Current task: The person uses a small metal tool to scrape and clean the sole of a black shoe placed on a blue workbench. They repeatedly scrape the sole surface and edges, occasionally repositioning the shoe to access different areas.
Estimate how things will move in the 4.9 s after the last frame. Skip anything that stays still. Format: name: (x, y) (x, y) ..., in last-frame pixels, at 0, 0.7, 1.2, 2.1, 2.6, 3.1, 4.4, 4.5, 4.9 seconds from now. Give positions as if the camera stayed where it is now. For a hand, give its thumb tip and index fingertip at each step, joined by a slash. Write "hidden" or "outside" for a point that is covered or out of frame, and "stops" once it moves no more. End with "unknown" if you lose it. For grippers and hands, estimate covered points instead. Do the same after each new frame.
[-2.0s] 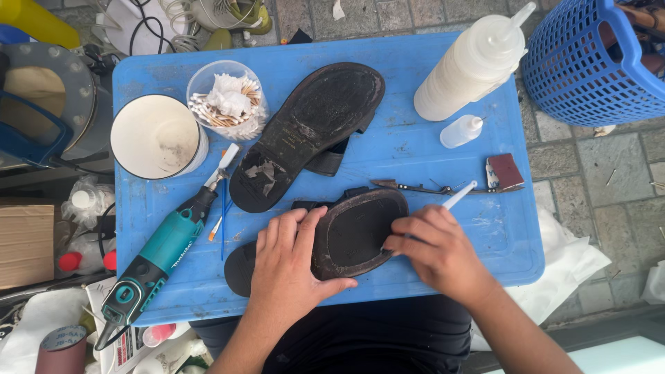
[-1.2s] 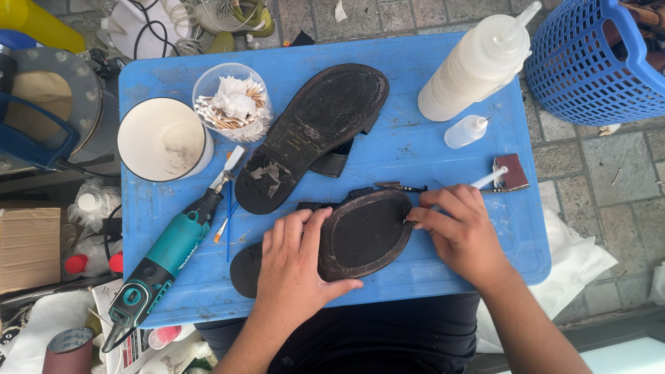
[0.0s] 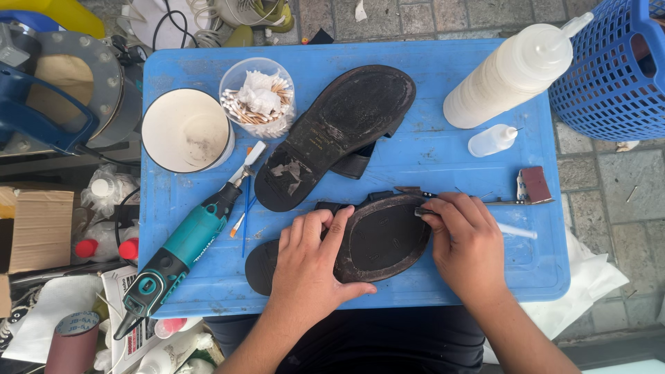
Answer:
black sandal with oval sole patch: (340, 245) (340, 246) (338, 246) (339, 245) (339, 247) (340, 247) (355, 267) (365, 274) (364, 286)
white-handled brush with dark bristles: (478, 223) (448, 209) (435, 197) (420, 243) (439, 263) (418, 265) (488, 221) stops
left hand: (375, 297)/(348, 209) (373, 298)/(349, 209) (370, 298)/(345, 210) (370, 294)/(346, 209) (372, 297)/(346, 210) (374, 292)/(345, 211) (407, 298)/(351, 202) (406, 292)/(344, 212) (353, 253)/(351, 221)
right hand: (429, 213)/(429, 206) (402, 220)/(394, 208) (388, 216)/(379, 204) (375, 269)/(356, 252) (385, 280)/(378, 266) (364, 282)/(356, 268) (423, 249)/(414, 218) (414, 244)/(389, 233) (401, 232)/(383, 222)

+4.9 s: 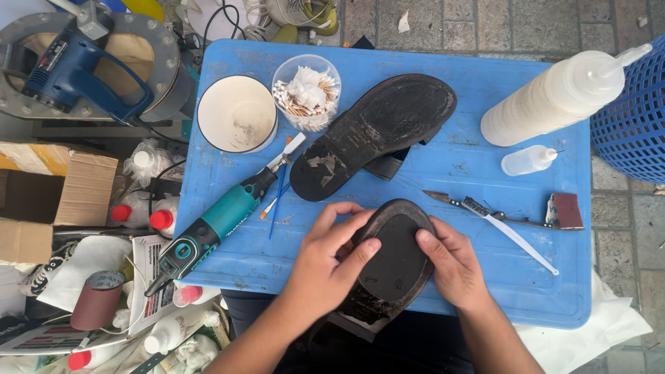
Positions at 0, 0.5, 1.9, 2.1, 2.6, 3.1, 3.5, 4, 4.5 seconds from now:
black sandal with oval sole patch: (380, 280) (397, 260) (398, 270) (403, 268) (399, 255) (396, 255) (392, 253) stops
left hand: (376, 245)/(377, 214) (380, 256)/(377, 215) (420, 231)/(428, 198) (419, 225)/(426, 195) (404, 269)/(419, 211) (399, 242)/(410, 212) (387, 222)/(398, 206) (374, 219)/(394, 206) (370, 217)/(392, 202)
right hand: (423, 234)/(405, 223) (463, 213)/(446, 196) (452, 249)/(439, 206) (459, 255)/(440, 204) (447, 226)/(455, 181) (436, 226)/(448, 184) (412, 266)/(444, 185) (427, 264)/(442, 185) (416, 256)/(444, 187)

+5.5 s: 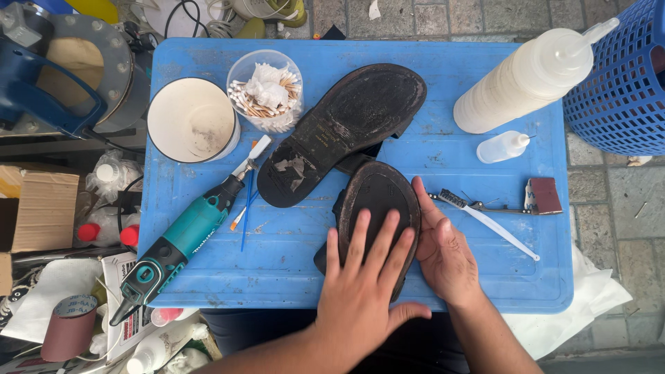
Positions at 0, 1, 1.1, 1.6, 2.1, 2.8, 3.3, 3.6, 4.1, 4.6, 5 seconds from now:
black sandal with oval sole patch: (369, 255) (371, 260) (371, 259) (367, 257) (360, 255) (351, 255) (350, 251) (355, 251) (351, 246) (337, 245) (336, 244)
white-handled brush with dark bristles: (490, 222) (490, 222) (490, 222) (490, 222) (490, 222) (489, 180) (453, 174) stops
thin metal scraping blade: (475, 206) (475, 206) (475, 206) (475, 206) (475, 206) (475, 206) (473, 200) (480, 220) (500, 233) (496, 228) (494, 216)
left hand: (429, 315)/(408, 233) (399, 214)/(389, 192) (375, 210)/(381, 190) (362, 255)/(330, 191) (351, 212)/(342, 176) (318, 246)/(297, 248) (381, 287)/(360, 201) (395, 289)/(358, 182) (385, 288)/(356, 194) (381, 282)/(343, 195) (385, 284)/(344, 196)
right hand: (449, 221)/(412, 187) (452, 235)/(410, 186) (393, 267)/(419, 190) (396, 252)/(414, 190) (417, 248)/(427, 207) (479, 184)/(476, 174) (433, 208)/(437, 187) (451, 215)/(450, 202) (440, 226)/(444, 213) (429, 220)/(428, 208) (427, 205)/(427, 196)

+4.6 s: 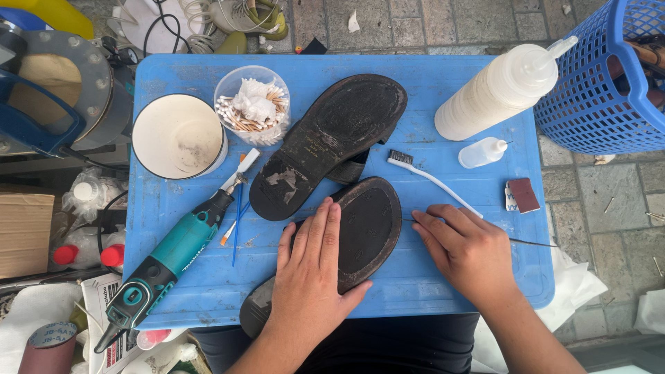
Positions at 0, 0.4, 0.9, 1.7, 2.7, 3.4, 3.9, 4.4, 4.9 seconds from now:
right hand: (417, 227)/(416, 215) (414, 212)/(415, 204) (412, 213)/(415, 208) (413, 220)/(415, 213) (416, 218)/(419, 215) (415, 223)/(418, 222) (414, 218)/(417, 215) (414, 221)/(418, 218) (415, 224)/(417, 220)

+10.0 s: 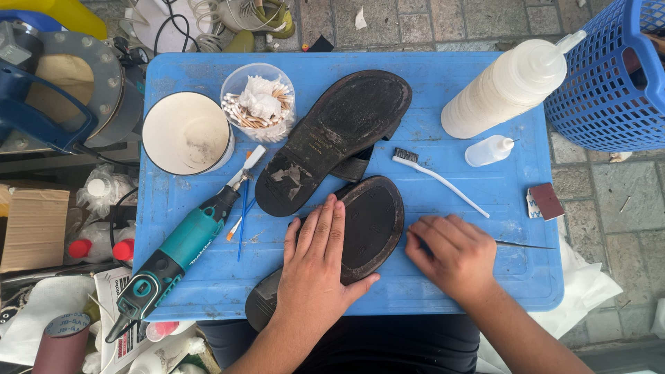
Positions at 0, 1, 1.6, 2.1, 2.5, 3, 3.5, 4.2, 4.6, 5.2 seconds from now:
thin metal scraping blade: (479, 239) (481, 235) (480, 232) (478, 234) (479, 235) (478, 235) (478, 236) (479, 243) (476, 259) (474, 262)
left hand: (378, 283)/(336, 204) (408, 324)/(398, 302) (378, 289)/(354, 209) stops
right hand: (411, 232)/(415, 226) (421, 221)/(425, 213) (411, 226)/(413, 222) (413, 220)/(416, 217) (412, 220)/(416, 218) (410, 224)/(414, 221) (410, 226)/(414, 223) (410, 231)/(413, 227) (408, 241)/(412, 237) (406, 243)/(412, 241)

